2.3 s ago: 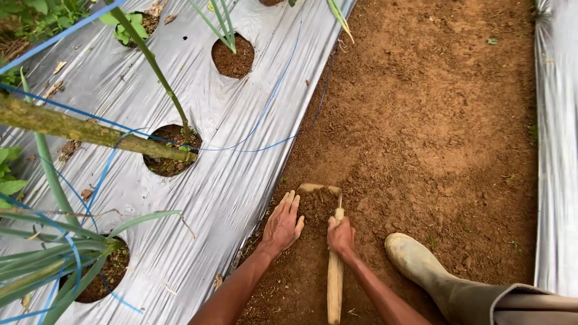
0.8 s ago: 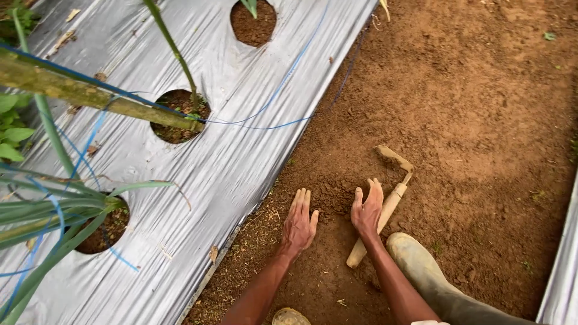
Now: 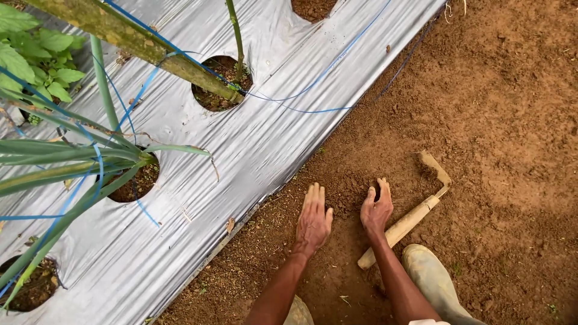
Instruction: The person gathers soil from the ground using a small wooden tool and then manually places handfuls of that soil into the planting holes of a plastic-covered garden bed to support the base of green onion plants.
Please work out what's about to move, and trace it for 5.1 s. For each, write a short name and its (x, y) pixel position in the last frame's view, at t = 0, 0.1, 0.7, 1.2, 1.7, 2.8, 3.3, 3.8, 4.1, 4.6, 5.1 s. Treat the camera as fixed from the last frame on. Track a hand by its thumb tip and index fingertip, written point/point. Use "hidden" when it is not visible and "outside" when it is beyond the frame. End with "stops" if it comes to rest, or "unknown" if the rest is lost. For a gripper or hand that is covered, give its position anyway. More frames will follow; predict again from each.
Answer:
small hand hoe with wooden handle: (414, 218) (414, 218) (415, 216) (429, 234) (427, 240) (396, 268) (421, 253) (402, 253) (400, 241) (384, 256) (430, 309)
left hand: (329, 208)/(320, 186) (339, 205)/(333, 183) (360, 199)/(344, 178) (409, 150)/(408, 152) (502, 221)/(502, 225) (504, 209)/(498, 211) (451, 319)/(427, 310) outside/(443, 318) (441, 318)/(429, 306) (444, 302)/(434, 301) (392, 291)/(381, 281)
right hand: (374, 189)/(378, 179) (378, 190)/(382, 181) (416, 210)/(435, 214) (437, 217)/(438, 228) (435, 220)/(435, 232) (409, 248)/(407, 253) (420, 241)/(413, 251) (410, 236)/(405, 242) (396, 228)/(398, 237) (404, 235)/(401, 242) (443, 292)/(439, 297)

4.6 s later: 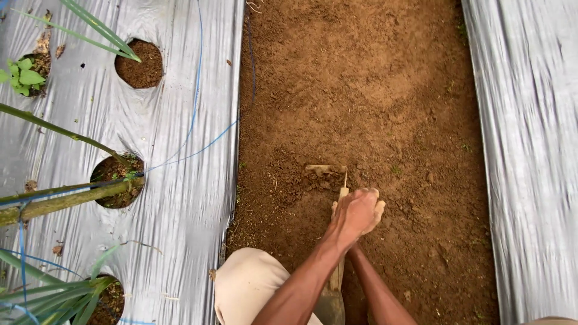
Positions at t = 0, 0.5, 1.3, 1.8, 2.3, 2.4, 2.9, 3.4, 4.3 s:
small hand hoe with wooden handle: (341, 206) (389, 215) (399, 225) (357, 238) (327, 240) (335, 241) (363, 241) (365, 237) (315, 236)
left hand: (375, 207)/(372, 212) (344, 228)/(336, 227) (347, 232)/(341, 232) (320, 220)/(316, 220) (317, 216)/(313, 217) (317, 217)/(313, 218) (331, 218)/(326, 219) (305, 212)/(302, 211) (282, 211)/(278, 217)
right hand: (343, 179)/(346, 185) (391, 198)/(393, 203) (401, 211)/(403, 217) (366, 224)/(363, 227) (336, 226)/(333, 230) (346, 227)/(344, 232) (375, 232)/(372, 234) (374, 224)/(372, 229) (325, 220)/(323, 224)

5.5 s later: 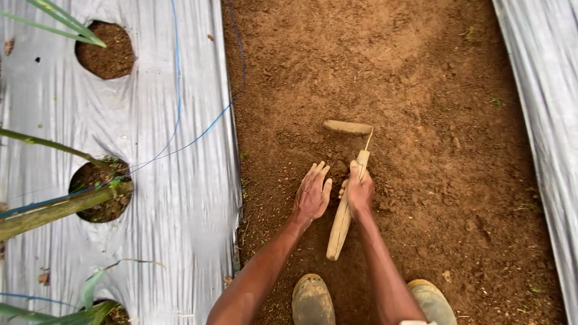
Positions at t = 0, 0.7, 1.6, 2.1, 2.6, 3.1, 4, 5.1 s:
small hand hoe with wooden handle: (352, 190) (347, 213) (397, 220) (362, 238) (386, 205) (414, 220) (438, 207) (438, 207)
handful of brown soil: (336, 172) (336, 172) (336, 172) (336, 172) (336, 172) (336, 172) (327, 188) (345, 238)
left hand: (329, 182)/(328, 168) (307, 176)/(293, 160) (323, 196)/(311, 180) (322, 187)/(307, 170) (328, 193)/(314, 173) (330, 191)/(314, 173) (318, 181)/(324, 173) (292, 237)/(301, 216)
right hand: (355, 163)/(350, 174) (334, 190)/(336, 200) (395, 196)/(387, 201) (361, 213)/(360, 217) (389, 181)/(382, 186) (414, 196)/(415, 200) (339, 178)/(333, 176) (359, 186)/(350, 190)

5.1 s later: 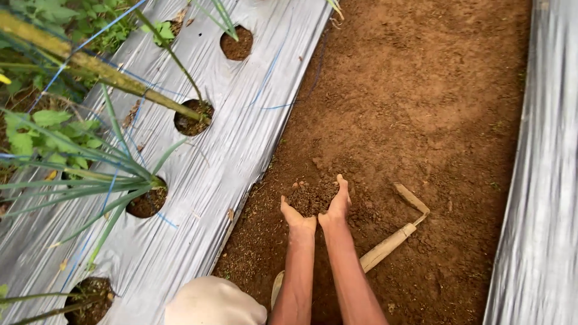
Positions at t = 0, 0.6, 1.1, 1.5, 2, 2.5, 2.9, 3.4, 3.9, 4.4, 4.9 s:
handful of brown soil: (313, 196) (275, 138) (221, 119) (207, 125) (199, 105) (217, 89) (193, 86) (193, 96) (180, 98) stops
left hand: (285, 198)/(298, 188) (269, 146)/(281, 137) (223, 136)/(232, 124) (191, 148)/(191, 136) (163, 127)/(161, 123) (178, 139)/(173, 130) (184, 126)/(183, 119) (173, 126)/(178, 122) (182, 122)/(175, 122) (218, 125)/(193, 125) (217, 119)/(204, 130)
right hand: (337, 168)/(337, 180) (301, 117)/(296, 127) (247, 97)/(242, 108) (233, 104)/(228, 109) (227, 90)/(216, 94) (234, 84)/(222, 84) (204, 76)/(198, 85) (204, 80)/(207, 92) (196, 77)/(190, 93) (203, 90)/(202, 94) (224, 98)/(215, 97)

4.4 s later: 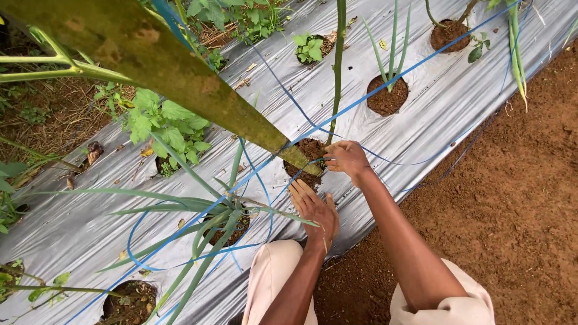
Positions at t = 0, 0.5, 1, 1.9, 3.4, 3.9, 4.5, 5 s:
left hand: (328, 192)/(302, 179) (327, 181)/(305, 179) (325, 175)/(308, 197) (310, 180)/(305, 178) (309, 183)/(304, 178) (311, 182)/(306, 175) (307, 178)/(302, 172) (306, 179)/(303, 169)
right hand: (330, 148)/(324, 147) (341, 155)/(332, 149) (331, 167)/(327, 161) (325, 166)/(325, 161) (317, 164)/(319, 159) (328, 164)/(322, 156) (324, 169)/(317, 164) (326, 170)/(319, 162)

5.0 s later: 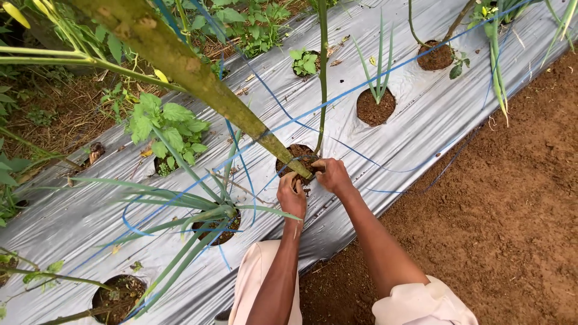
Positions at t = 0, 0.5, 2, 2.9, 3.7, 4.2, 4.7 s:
left hand: (298, 181)/(295, 172) (299, 181)/(297, 169) (307, 192)/(304, 185) (302, 192)/(302, 172) (297, 165)/(291, 158) (297, 166)/(289, 155) (294, 182)/(289, 169)
right hand: (318, 174)/(312, 166) (318, 181)/(317, 167) (319, 173)/(317, 166) (325, 174)/(320, 165) (326, 170)/(323, 158) (319, 166)/(318, 164) (317, 185)/(303, 169)

